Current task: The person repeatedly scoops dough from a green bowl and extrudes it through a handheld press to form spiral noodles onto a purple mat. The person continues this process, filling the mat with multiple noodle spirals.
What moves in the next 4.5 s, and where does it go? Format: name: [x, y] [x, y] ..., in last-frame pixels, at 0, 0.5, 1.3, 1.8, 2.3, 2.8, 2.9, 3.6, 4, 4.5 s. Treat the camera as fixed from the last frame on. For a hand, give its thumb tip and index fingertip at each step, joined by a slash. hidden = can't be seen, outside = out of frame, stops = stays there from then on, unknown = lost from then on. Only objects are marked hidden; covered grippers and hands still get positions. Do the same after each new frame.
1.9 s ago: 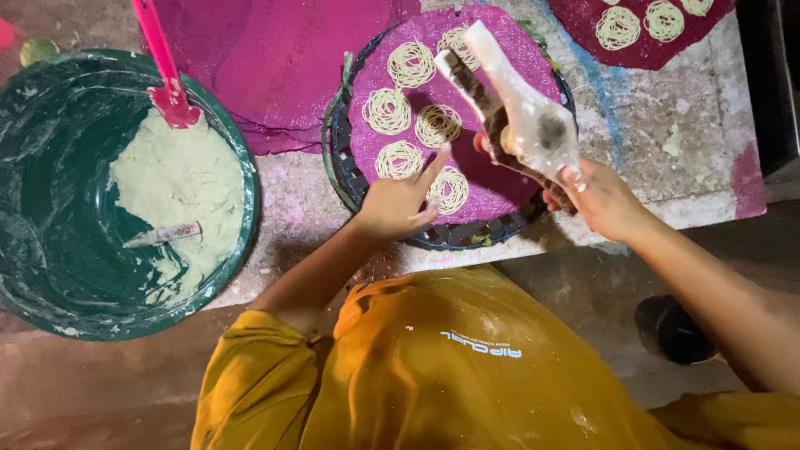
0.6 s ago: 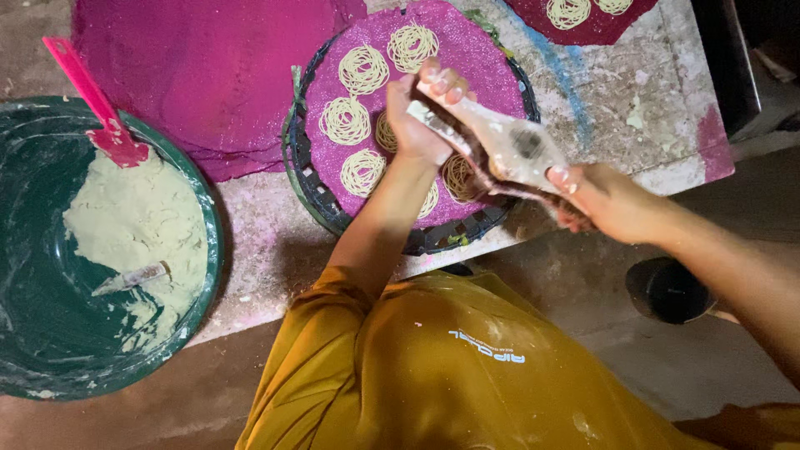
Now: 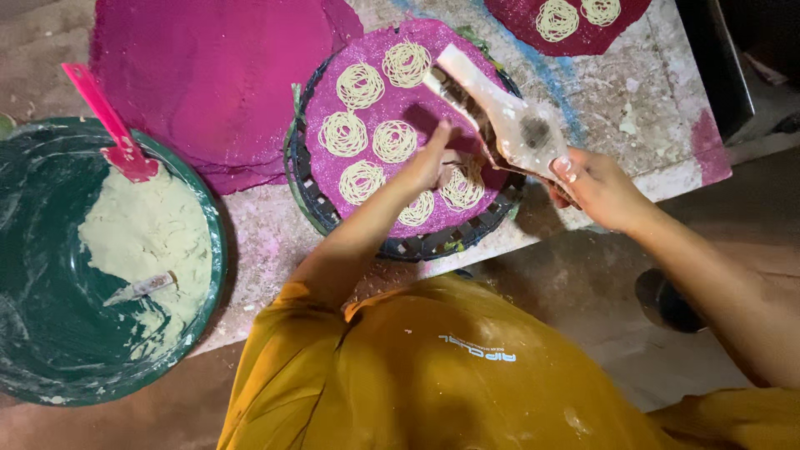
wooden noodle press: [519, 135] [484, 143] [456, 107] [480, 87] [500, 64] [453, 44] [454, 55] [475, 21] [501, 20] [533, 11]
left hand: [447, 123]/[460, 128] [360, 53]/[408, 57] [338, 31]/[368, 52] [412, 66]/[435, 66] [418, 118]/[410, 88] outside outside/[386, 5] outside [428, 19]/[445, 46] [434, 75]/[436, 14]
right hand: [559, 160]/[557, 188] [534, 144]/[530, 192] [499, 111]/[512, 151] [524, 99]/[534, 133] [538, 84]/[532, 122] [497, 57]/[503, 88] [499, 60]/[508, 96] [521, 33]/[530, 59] [539, 43]/[537, 76] [554, 64]/[549, 75]

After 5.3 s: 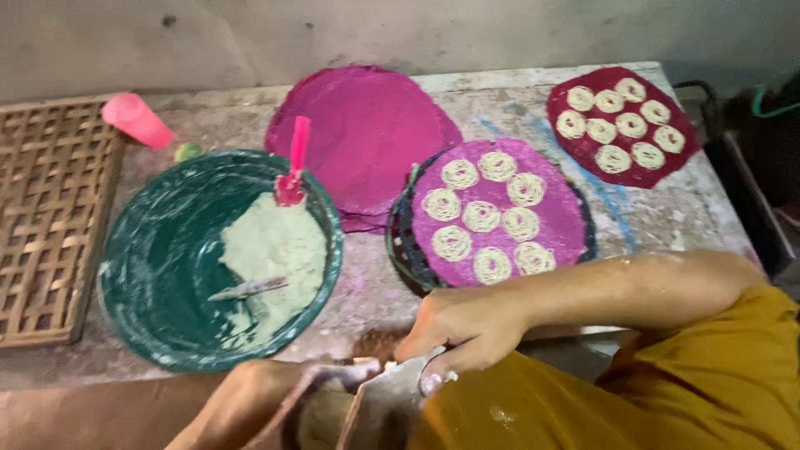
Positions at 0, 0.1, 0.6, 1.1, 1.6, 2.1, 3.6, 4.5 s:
wooden noodle press: [356, 406] [296, 399] [158, 305] [158, 297] [146, 310] [127, 296] [176, 289] [123, 259]
small dough-covered knife: [250, 289] [250, 289] [262, 288] [273, 287] [284, 287] [290, 311] hidden [212, 260]
left hand: [319, 403]/[342, 378] [223, 415]/[265, 381] [175, 358]/[182, 343] [182, 313]/[151, 296] [171, 313]/[141, 300] [159, 298]/[97, 284] [204, 303]/[163, 264] [153, 275]/[103, 256]
right hand: [432, 387]/[432, 365] [413, 376]/[413, 348] [202, 242]/[174, 220] [275, 271]/[270, 263] [301, 285]/[287, 284] [308, 305]/[297, 298] [189, 306]/[182, 301] [229, 266]/[205, 252]

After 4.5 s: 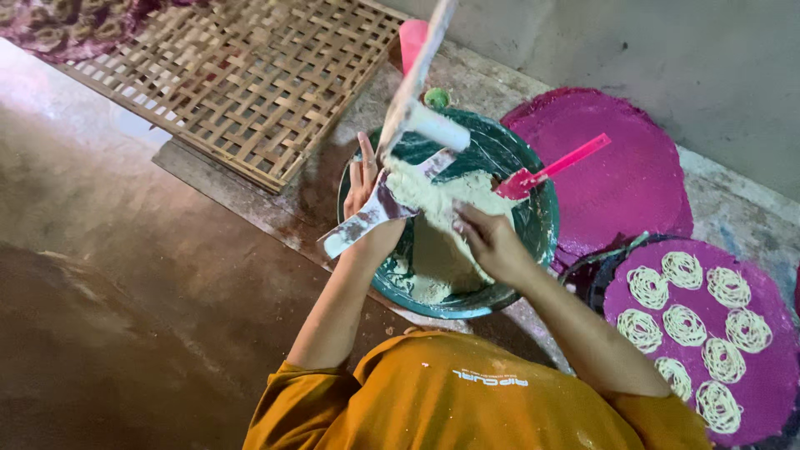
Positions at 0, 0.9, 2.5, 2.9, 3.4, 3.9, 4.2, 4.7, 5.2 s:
wooden noodle press: [398, 169] [637, 318] outside outside outside outside outside outside outside
small dough-covered knife: [448, 210] hidden [463, 262] stops
left hand: [404, 194]/[390, 158] [577, 345]/[580, 310] [763, 288]/[770, 283] [780, 303]/outside [767, 287]/[781, 299] [779, 287]/outside [722, 326]/[710, 345] [620, 305]/[646, 292] [574, 256]/[598, 239]
right hand: [462, 225]/[450, 201] [782, 362]/outside outside outside outside outside outside outside outside

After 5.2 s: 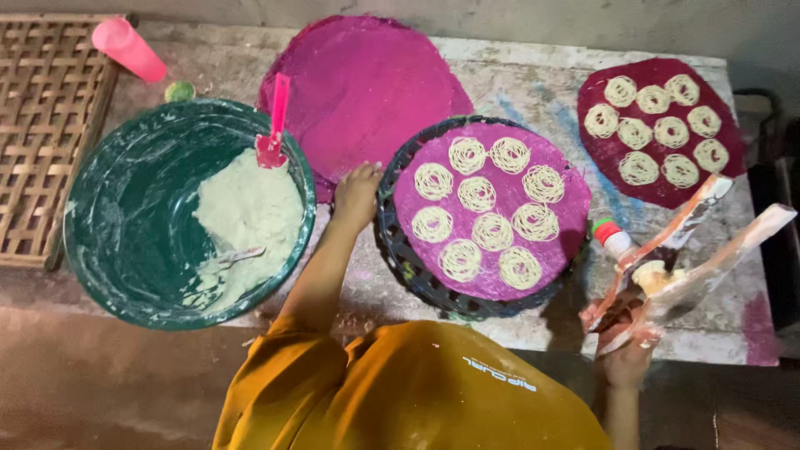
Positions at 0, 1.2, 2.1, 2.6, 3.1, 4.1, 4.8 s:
wooden noodle press: [656, 278] [696, 337] [535, 248] [508, 225] [507, 214] [475, 207] [444, 182]
round purple mesh mat: [362, 103] [507, 168] [499, 195] stops
left hand: [370, 192]/[383, 166] [548, 233]/[547, 221] [429, 162]/[482, 166] [420, 157]/[441, 168] [419, 144]/[445, 160] [377, 135]/[410, 140] [350, 124]/[376, 140]
right hand: [657, 333]/[623, 290] [688, 390]/[661, 338] [581, 257]/[562, 297] [544, 242]/[553, 271] [544, 236]/[550, 255] [517, 213]/[517, 251] [479, 192]/[487, 211]

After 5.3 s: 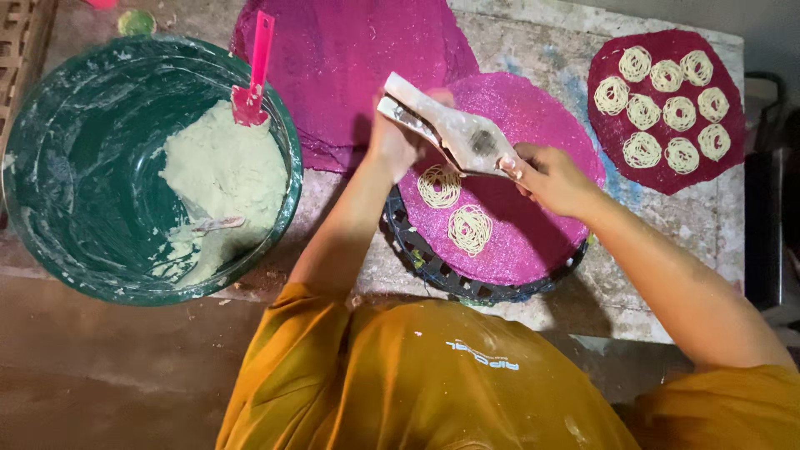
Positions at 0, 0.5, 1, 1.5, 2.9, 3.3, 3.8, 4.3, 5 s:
wooden noodle press: [472, 144] [502, 127] [406, 376] [243, 293] [61, 228] [12, 212] [113, 214] [61, 187] [75, 180]
small dough-covered knife: [215, 225] [215, 225] [215, 225] [215, 225] hidden [212, 254] [168, 232] [107, 202] [165, 193]
left hand: [381, 92]/[422, 104] [426, 182]/[423, 133] [417, 362]/[431, 342] [159, 301]/[190, 300] [87, 232]/[48, 216] [41, 220]/[1, 209] [159, 235]/[94, 184] [82, 199]/[14, 166] [98, 198]/[3, 152]
right hand: [502, 163]/[510, 179] [530, 150]/[523, 166] [500, 389]/[502, 290] [395, 353]/[428, 306] [220, 221]/[221, 213] [230, 247]/[227, 241] [149, 223]/[132, 217] [131, 225]/[74, 198] [169, 191]/[175, 181]

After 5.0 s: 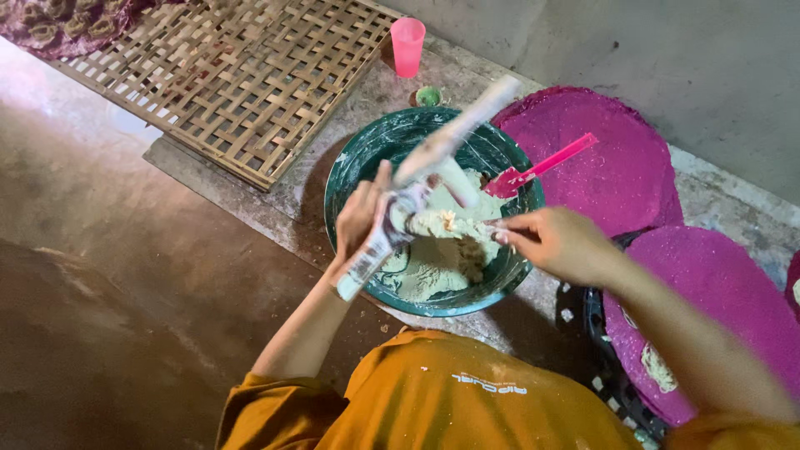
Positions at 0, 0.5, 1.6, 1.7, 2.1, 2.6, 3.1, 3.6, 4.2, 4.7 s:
wooden noodle press: [406, 194] [397, 224] [389, 182] [383, 179] [372, 171] [642, 366] [728, 409] outside [728, 374] [759, 354]
small dough-covered knife: [462, 228] [444, 239] [435, 213] [419, 218] [423, 260] stops
round purple mesh mat: [694, 312] [694, 312] [694, 312] [694, 312] [694, 312] [694, 312] [694, 312] [675, 324] [723, 330] [723, 330]
black plastic basket tray: [675, 331] [675, 331] [675, 331] [675, 331] [675, 331] [675, 331] [675, 331] [655, 329] [707, 348] [707, 348]
left hand: [405, 211]/[385, 160] [416, 247]/[408, 210] [391, 202]/[378, 173] [386, 196]/[373, 171] [384, 220]/[394, 214] [593, 382]/[594, 352] [727, 449]/[739, 426] [624, 248]/[637, 234] [642, 255]/[685, 254] [701, 261]/[731, 254]
right hand: [498, 233]/[489, 224] [513, 253]/[506, 245] [457, 234]/[448, 214] [450, 243]/[435, 222] [450, 260]/[441, 220] outside outside/[708, 442] outside [797, 446]/[684, 412] outside/[737, 401]

